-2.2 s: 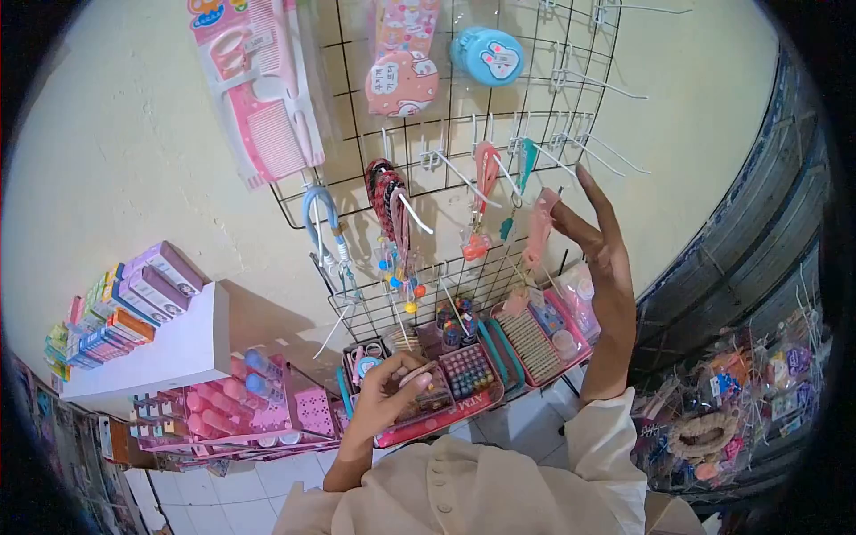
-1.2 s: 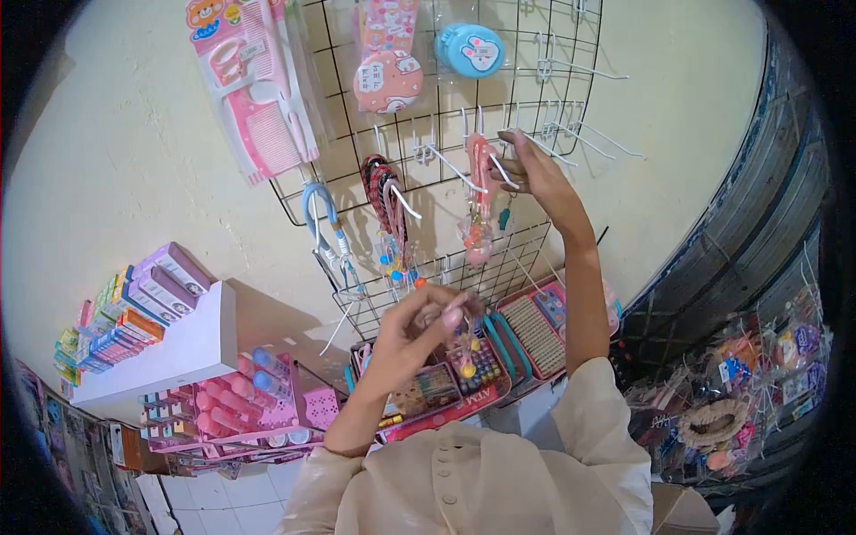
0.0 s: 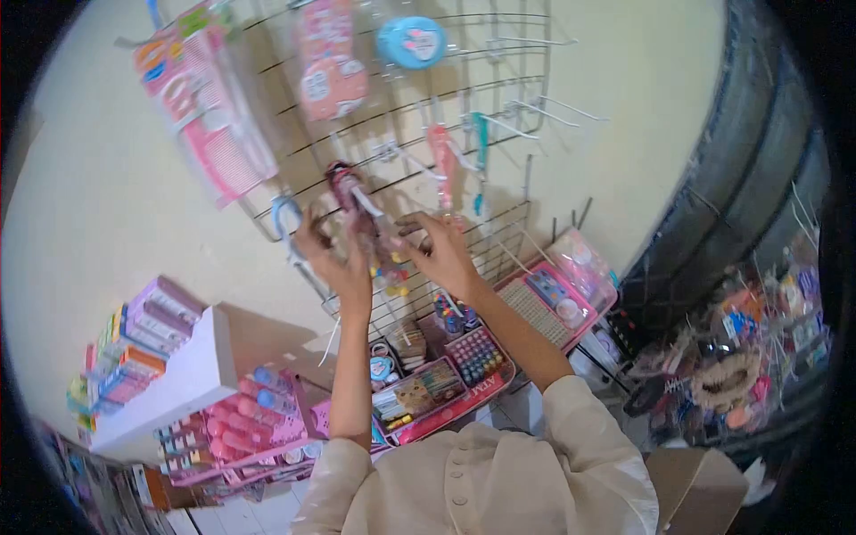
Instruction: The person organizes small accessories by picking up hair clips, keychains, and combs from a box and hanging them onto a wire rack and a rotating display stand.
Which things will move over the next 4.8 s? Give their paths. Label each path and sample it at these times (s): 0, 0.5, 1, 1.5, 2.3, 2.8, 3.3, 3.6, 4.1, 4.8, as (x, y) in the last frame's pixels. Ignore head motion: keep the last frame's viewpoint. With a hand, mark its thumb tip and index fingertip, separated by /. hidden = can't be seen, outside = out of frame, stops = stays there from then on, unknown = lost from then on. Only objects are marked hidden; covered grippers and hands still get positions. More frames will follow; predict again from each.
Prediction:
purple pompom keychain with pink tag: hidden hidden hidden hidden (700, 496) (666, 416) (439, 411) (382, 422) (399, 403) (448, 409)
blue charm keychain with white tag: hidden hidden hidden hidden (707, 524) (743, 475) (511, 431) (433, 418) (432, 408) (475, 413)
left hand: (353, 223)/(324, 210) (659, 366)/(646, 351) (715, 491)/(716, 490) (659, 482)/(666, 478) (703, 497)/(704, 491) (660, 393)/(675, 394) (416, 404)/(435, 389) (353, 419)/(368, 404) (348, 403)/(332, 402) (340, 369)/(336, 359)
right hand: (400, 243)/(405, 224) (706, 402)/(707, 383) (712, 519)/(714, 515) (681, 494)/(685, 488) (709, 527)/(707, 521) (727, 481)/(730, 477) (489, 423)/(481, 419) (417, 399)/(407, 403) (416, 395)/(413, 394) (462, 399)/(462, 396)

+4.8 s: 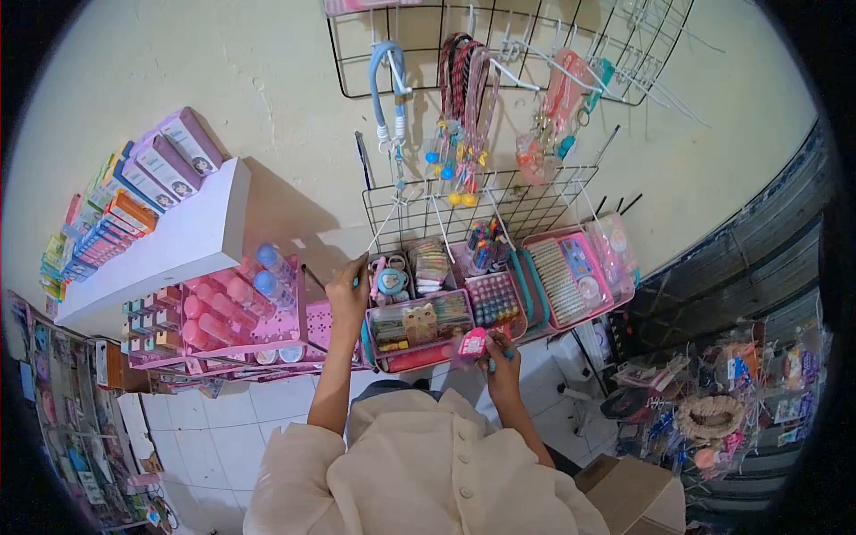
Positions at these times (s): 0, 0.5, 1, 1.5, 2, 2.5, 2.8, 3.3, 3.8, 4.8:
purple pompom keychain with pink tag: (469, 346) (466, 348) (471, 349) (468, 349) (468, 347) (470, 345) (470, 345) (452, 323) (408, 306) (401, 285)
blue charm keychain with white tag: (498, 358) (495, 360) (497, 362) (494, 361) (495, 361) (496, 359) (497, 359) (482, 333) (450, 298) (432, 281)
white wire hook: (383, 229) (388, 226) (387, 218) (398, 215) (398, 215) (395, 215) (394, 220) (395, 232) stops
left hand: (366, 268)/(366, 255) (373, 245)/(373, 237) (382, 241)/(382, 228) (390, 247)/(400, 228) (397, 237)/(402, 227) (395, 236)/(401, 225) (392, 251)/(400, 238) (386, 259)/(375, 241) (401, 299)/(397, 301) (390, 274)/(389, 280)
right hand: (488, 339)/(488, 337) (487, 340)/(487, 337) (490, 342)/(490, 338) (488, 342)/(488, 338) (489, 340)/(489, 337) (490, 336)/(488, 336) (490, 337)/(488, 336) (471, 313)/(470, 309) (426, 288)/(427, 284) (408, 276)/(412, 275)

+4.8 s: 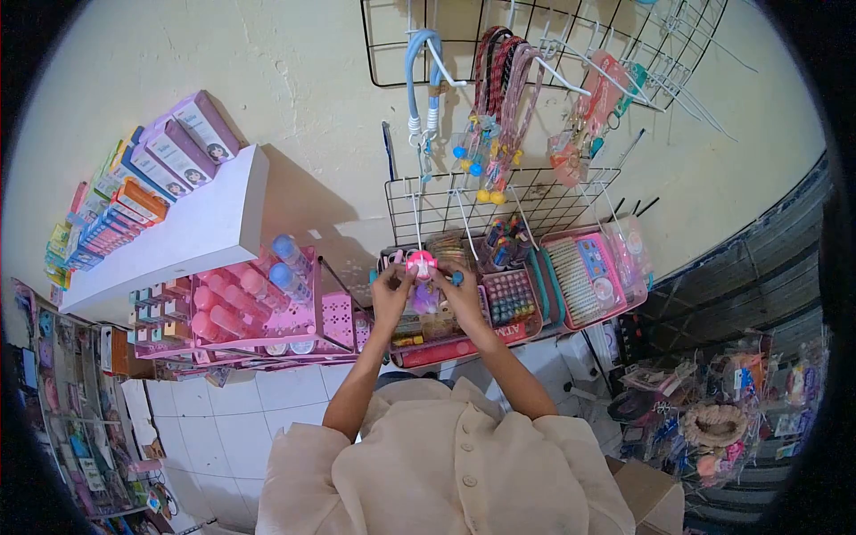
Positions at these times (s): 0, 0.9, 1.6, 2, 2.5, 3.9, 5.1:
purple pompom keychain with pink tag: (423, 281) (416, 221) (416, 221) (416, 221) (416, 221) hidden hidden
blue charm keychain with white tag: (455, 278) (488, 296) (483, 268) (478, 257) (462, 235) hidden hidden
left hand: (412, 270)/(411, 275) (464, 283)/(477, 285) (469, 265)/(464, 259) (468, 263)/(460, 252) (449, 292)/(439, 277) (621, 520)/(621, 515) outside
right hand: (431, 273)/(434, 271) (494, 297)/(496, 277) (484, 266)/(483, 267) (480, 256)/(477, 257) (460, 233)/(461, 222) (606, 533)/(610, 531) outside

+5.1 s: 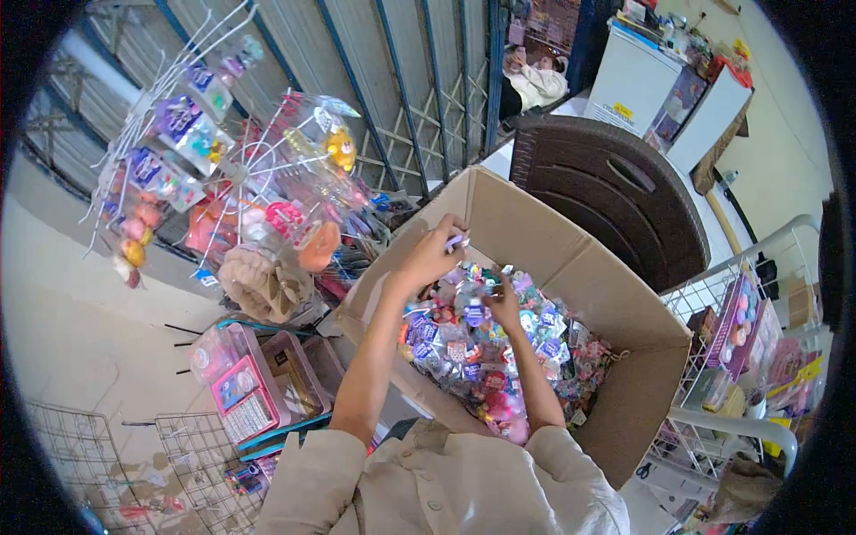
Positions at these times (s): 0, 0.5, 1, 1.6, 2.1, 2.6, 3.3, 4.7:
purple loop strap keychain: (456, 242) (309, 338) (134, 327) (166, 306) (205, 371) (152, 305) (162, 316) (209, 470)
hair clip packet with purple card: (498, 286) (383, 315) (218, 245) (288, 198) (314, 214) (76, 273) (126, 195) hidden
left hand: (469, 252)/(465, 229) (288, 367)/(285, 332) (91, 333)/(89, 300) (129, 301)/(100, 254) (143, 348)/(120, 284) (122, 294)/(93, 251) (130, 299)/(100, 260) (198, 497)/(171, 479)
right hand: (485, 297)/(495, 273) (407, 301)/(385, 271) (227, 265)/(231, 244) (295, 230)/(305, 203) (323, 235)/(330, 244) (105, 290)/(80, 288) (170, 228)/(126, 220) (205, 481)/(201, 474)

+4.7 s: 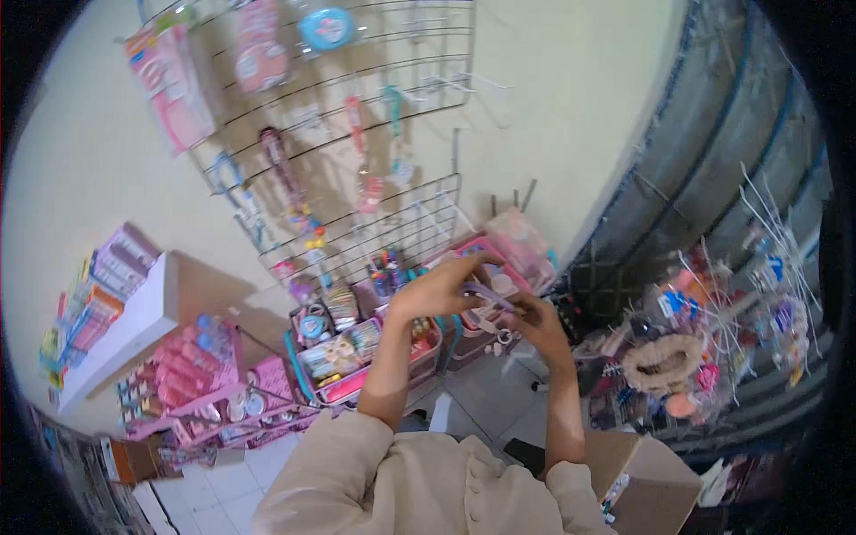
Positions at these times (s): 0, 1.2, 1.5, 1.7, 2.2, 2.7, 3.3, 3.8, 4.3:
purple loop strap keychain: (494, 305) (242, 185) stops
blue pompom keychain with pink tag: hidden hidden hidden hidden hidden hidden (582, 462) (644, 496) (665, 468)
black cord strap keychain: hidden hidden hidden hidden hidden hidden hidden (632, 532) (713, 505)
green charm keychain: hidden hidden hidden hidden hidden hidden hidden outside (734, 506)
left hand: (484, 305)/(502, 262) (218, 162)/(213, 152) (225, 251)/(213, 248) (422, 290)/(404, 274) (668, 493)/(673, 492) (598, 470)/(602, 461) (591, 469)/(586, 460) (664, 490)/(658, 493) (693, 422)/(685, 440)
right hand: (506, 318)/(503, 303) (241, 178)/(247, 173) (359, 288)/(349, 271) (520, 375)/(510, 356) (634, 530)/(639, 523) (593, 501)/(603, 503) (603, 512)/(606, 513) outside (722, 521)/(739, 498)

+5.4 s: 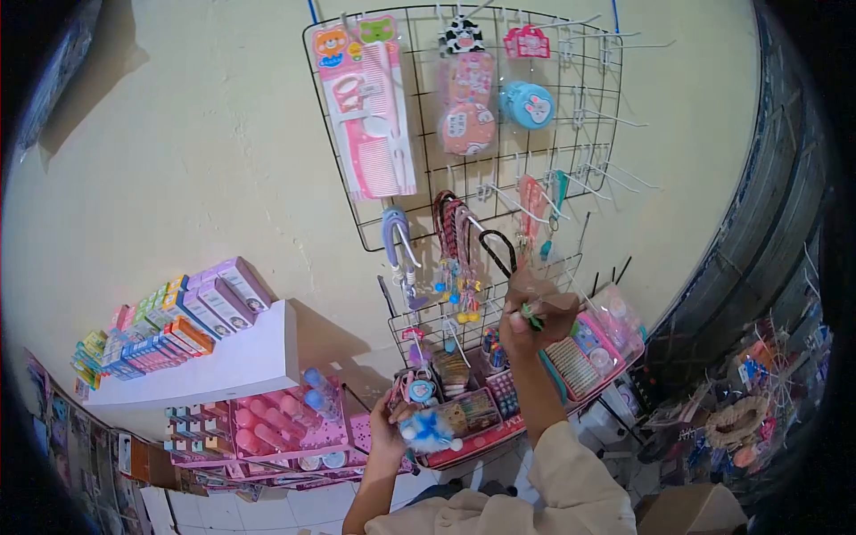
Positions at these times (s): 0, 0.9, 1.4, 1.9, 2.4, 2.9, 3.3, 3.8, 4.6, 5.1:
blue pompom keychain with pink tag: (423, 424) (412, 368) (414, 389) (414, 396) (434, 403) (452, 418) (437, 404) (435, 400) (414, 368) hidden
black cord strap keychain: (500, 257) (474, 253) (474, 253) (474, 253) (474, 253) (474, 253) (474, 253) (474, 253) (474, 253) hidden
green charm keychain: (531, 316) (492, 342) (498, 329) hidden hidden hidden hidden hidden hidden hidden
left hand: (388, 390)/(391, 402) (359, 365)/(368, 361) (376, 385)/(383, 382) (370, 395)/(378, 390) (425, 392)/(431, 393) (430, 404)/(445, 399) (412, 399)/(422, 393) (426, 393)/(424, 392) (411, 458)/(413, 454) outside
right hand: (501, 317)/(534, 310) (449, 342)/(463, 316) (460, 330)/(483, 297) (436, 402)/(433, 370) (443, 392)/(437, 381) (434, 392)/(433, 391) (422, 385)/(429, 379) (426, 381)/(430, 375) (414, 382)/(429, 364) (315, 527)/(312, 529)

